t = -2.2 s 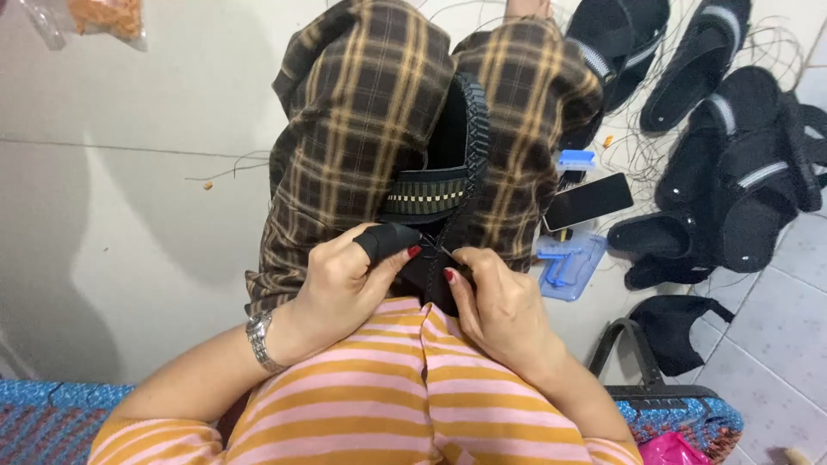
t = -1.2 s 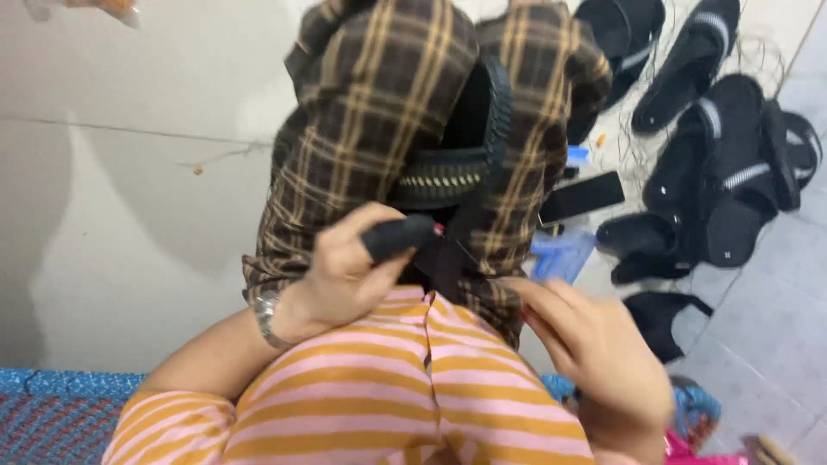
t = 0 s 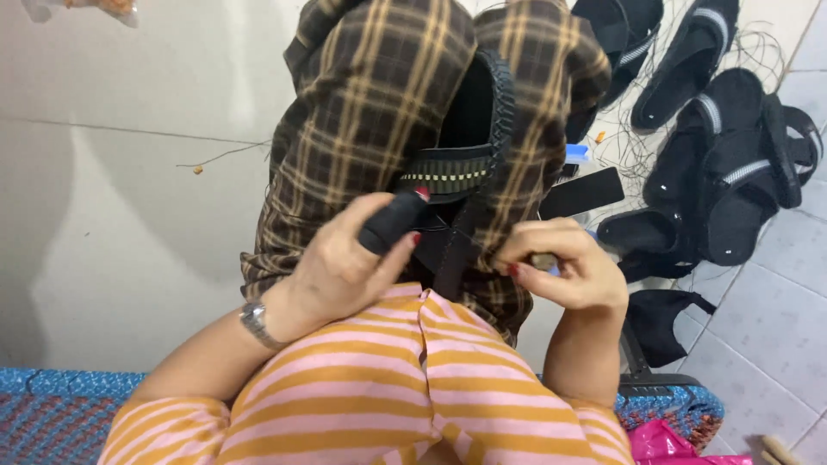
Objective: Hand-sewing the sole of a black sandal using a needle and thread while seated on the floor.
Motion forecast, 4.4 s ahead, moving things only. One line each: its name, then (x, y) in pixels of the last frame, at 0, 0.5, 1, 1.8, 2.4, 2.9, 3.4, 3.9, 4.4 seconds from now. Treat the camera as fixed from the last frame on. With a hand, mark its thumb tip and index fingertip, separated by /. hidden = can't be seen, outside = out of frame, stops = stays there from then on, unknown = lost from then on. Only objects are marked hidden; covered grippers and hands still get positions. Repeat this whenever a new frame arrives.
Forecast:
black sandal with olive striped strap: (459, 171) (459, 171) (459, 171) (459, 171) (443, 163) (429, 171) (435, 170) (437, 163) (437, 163)
wooden-handled sewing awl: (543, 262) hidden hidden (527, 241) (473, 194) (458, 208) (467, 214) (491, 238) (483, 246)
black sewing thread: (459, 236) (424, 227) (413, 228) (414, 220) (395, 196) (377, 204) (387, 209) (398, 214) (425, 207)
left hand: (416, 240)/(405, 207) (370, 250)/(365, 224) (90, 128)/(62, 136) (148, 5)/(175, 23) (416, 250)/(426, 227) (405, 234)/(390, 246) (393, 234)/(381, 241) (398, 247)/(356, 250) (419, 176)/(414, 218)
right hand: (510, 270)/(503, 274) (523, 271)/(497, 273) (753, 310)/(770, 297) (497, 234)/(499, 234) (459, 183)/(491, 100) (438, 191)/(452, 111) (442, 198)/(465, 115) (449, 232)/(455, 222) (446, 223)/(452, 241)

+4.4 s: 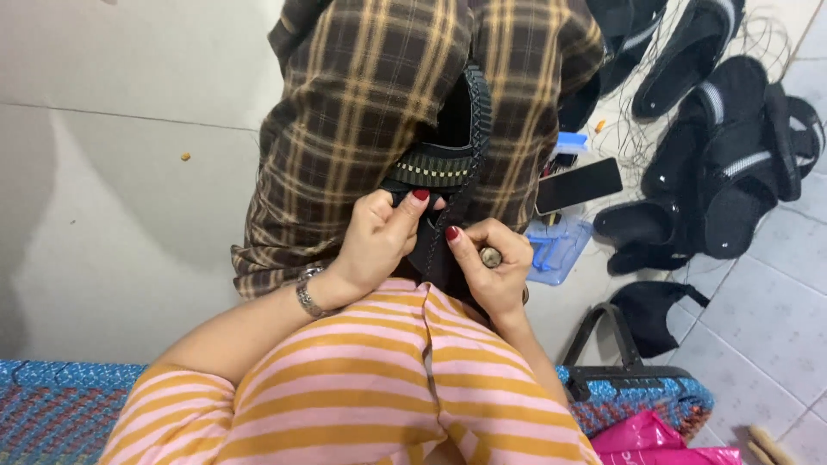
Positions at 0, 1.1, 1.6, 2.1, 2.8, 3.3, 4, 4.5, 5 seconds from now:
black sandal with olive striped strap: (446, 168) (443, 176) (443, 177) (446, 187) (441, 175) (441, 175) (441, 175) (441, 165) (454, 163)
wooden-handled sewing awl: (488, 256) (488, 241) (494, 250) (483, 250) (467, 235) (459, 234) (458, 229) stops
black sewing thread: (432, 223) (211, 179) (211, 179) (211, 179) (415, 240) (435, 228) (445, 221) (442, 220) (448, 214)
left hand: (426, 186)/(420, 229) (406, 270)/(418, 241) (408, 251)/(425, 239) (409, 253)/(416, 251) (384, 274)/(371, 268) (416, 243)/(420, 230) (419, 250)/(433, 238) (437, 216)/(413, 224) (440, 212)/(397, 235)
right hand: (451, 231)/(457, 250) (503, 260)/(465, 220) (492, 278)/(472, 212) (500, 264)/(469, 236) (478, 259)/(472, 235) (460, 242)/(457, 227) (458, 241)/(456, 223) (472, 243)/(462, 224) (468, 244)/(460, 223)

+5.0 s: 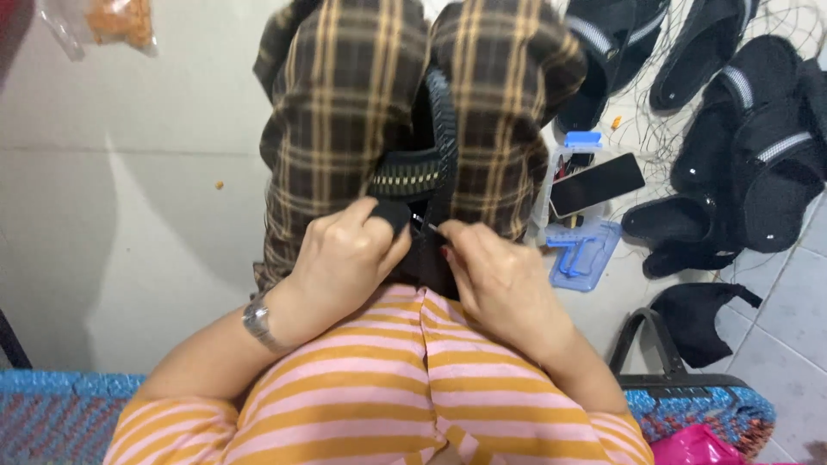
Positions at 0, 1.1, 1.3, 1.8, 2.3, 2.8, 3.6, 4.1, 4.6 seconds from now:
black sandal with olive striped strap: (419, 173) (410, 191) stops
wooden-handled sewing awl: (442, 232) (486, 267) (486, 264) (528, 259) (532, 274) (478, 247) (500, 259) (495, 251) (494, 252)
black sewing thread: (417, 222) (429, 240) (432, 243) (399, 235) (396, 230) (397, 237) (395, 240) (411, 228) (413, 228)
left hand: (413, 221)/(374, 246) (407, 245)/(393, 233) (417, 239)/(398, 230) (378, 243)/(367, 216) (321, 228)/(320, 199) (283, 204)/(274, 170) (346, 274)/(311, 283) (386, 272)/(342, 265) (385, 158)/(413, 185)
right hand: (449, 251)/(440, 231) (440, 267)/(442, 259) (440, 272)/(444, 267) (501, 268)/(497, 273) (517, 225)/(518, 234) (499, 223)/(502, 202) (466, 258)/(472, 226) (452, 240)/(457, 244) (450, 237)/(460, 244)

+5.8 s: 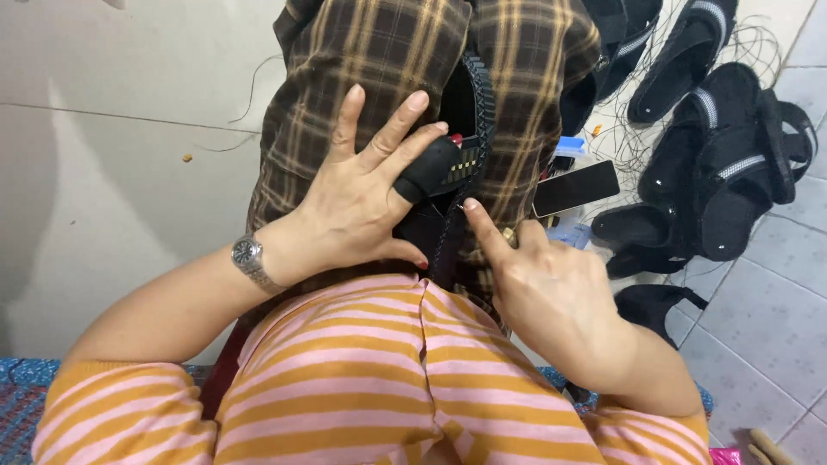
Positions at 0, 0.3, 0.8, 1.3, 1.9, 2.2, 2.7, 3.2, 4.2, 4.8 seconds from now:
black sandal with olive striped strap: (457, 163) (456, 161) (448, 155) (457, 172) (444, 167) (444, 167) (444, 167) (440, 163) (445, 167) (445, 167)
wooden-handled sewing awl: (504, 234) (487, 227) (473, 222) (491, 237) (456, 217) (466, 217) (456, 217) (453, 215) (496, 240) (567, 240)
black sewing thread: (233, 149) (233, 149) (233, 149) (233, 149) (423, 226) (428, 213) (427, 201) (431, 201) (443, 221) (414, 211)
left hand: (418, 261)/(450, 149) (410, 258)/(445, 141) (420, 239)/(447, 132) (413, 264)/(446, 168) (416, 221)/(416, 208) (430, 271)/(444, 268) (428, 212)/(420, 206) (422, 209)/(417, 203) (433, 216)/(417, 192) (410, 228)/(400, 170)
right hand: (507, 264)/(477, 199) (500, 252)/(470, 201) (471, 237)/(455, 205) (487, 247)/(474, 227) (453, 241)/(446, 215) (473, 234)/(472, 206) (459, 228)/(462, 216) (459, 232)/(452, 210) (456, 236)/(459, 228) (536, 256)/(546, 261)

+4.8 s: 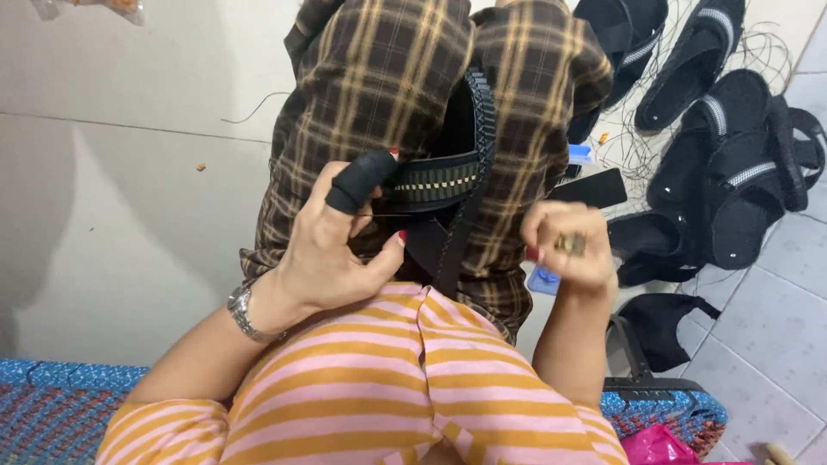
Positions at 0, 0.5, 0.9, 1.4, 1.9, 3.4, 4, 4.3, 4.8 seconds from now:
black sandal with olive striped strap: (447, 181) (447, 181) (447, 181) (447, 181) (447, 181) (458, 151) (450, 171) stops
wooden-handled sewing awl: (566, 244) (542, 241) (522, 239) (496, 235) (499, 228) (480, 215) (485, 219) (506, 229) (505, 227)
black sewing thread: (413, 217) (408, 262) (184, 129) (412, 214) (418, 212) hidden (188, 150) (425, 219) (255, 171)
left hand: (405, 234)/(394, 177) (382, 300)/(403, 265) (31, 81)/(43, 123) (356, 276)/(303, 276) (403, 123)/(426, 139) (414, 256)/(407, 235) (60, 109)/(81, 126) (390, 251)/(388, 211) (445, 238)/(412, 244)
right hand: (535, 261)/(546, 266) (425, 252)/(415, 238) unknown

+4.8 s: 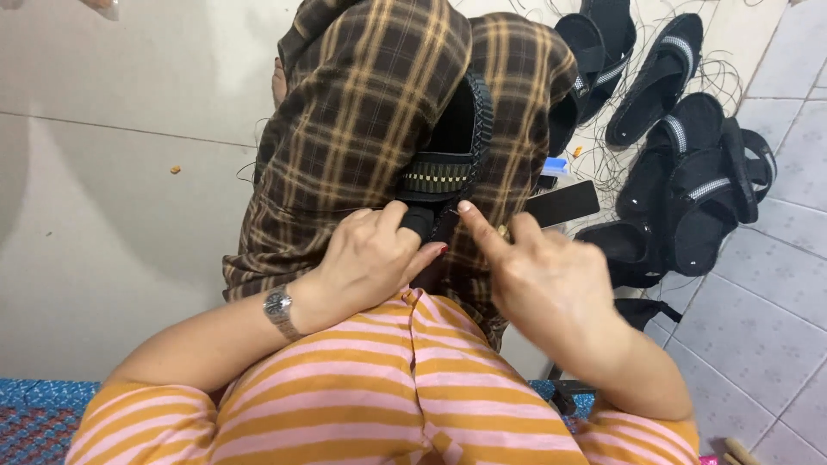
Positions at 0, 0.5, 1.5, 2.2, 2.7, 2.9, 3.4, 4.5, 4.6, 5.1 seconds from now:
black sandal with olive striped strap: (446, 176) (446, 175) (449, 175) (449, 175) (449, 175) (449, 175) (450, 174) (449, 196) (445, 189) (453, 180)
wooden-handled sewing awl: (499, 231) (484, 227) (493, 240) (513, 256) (513, 256) (513, 256) (472, 227) (488, 251) (518, 268) (516, 261)
black sewing thread: (246, 171) (246, 171) (214, 211) (253, 157) (253, 157) (253, 157) (433, 225) (442, 242) (462, 239) (468, 238)
left hand: (438, 243)/(405, 248) (438, 243)/(416, 245) (156, 194)/(133, 199) (424, 323)/(467, 247) (433, 401)/(431, 401) (429, 408)/(439, 412) (415, 216)/(405, 213) (417, 257)/(427, 245) (418, 264)/(427, 241) (446, 223)/(424, 198)
right hand: (510, 257)/(473, 200) (493, 254)/(463, 208) (494, 266)/(502, 231) (424, 328)/(427, 316) (460, 369)/(453, 361) (440, 350)/(438, 340) (479, 241)/(478, 217) (497, 275)/(466, 227) (536, 302)/(485, 237) (472, 253)/(479, 233)

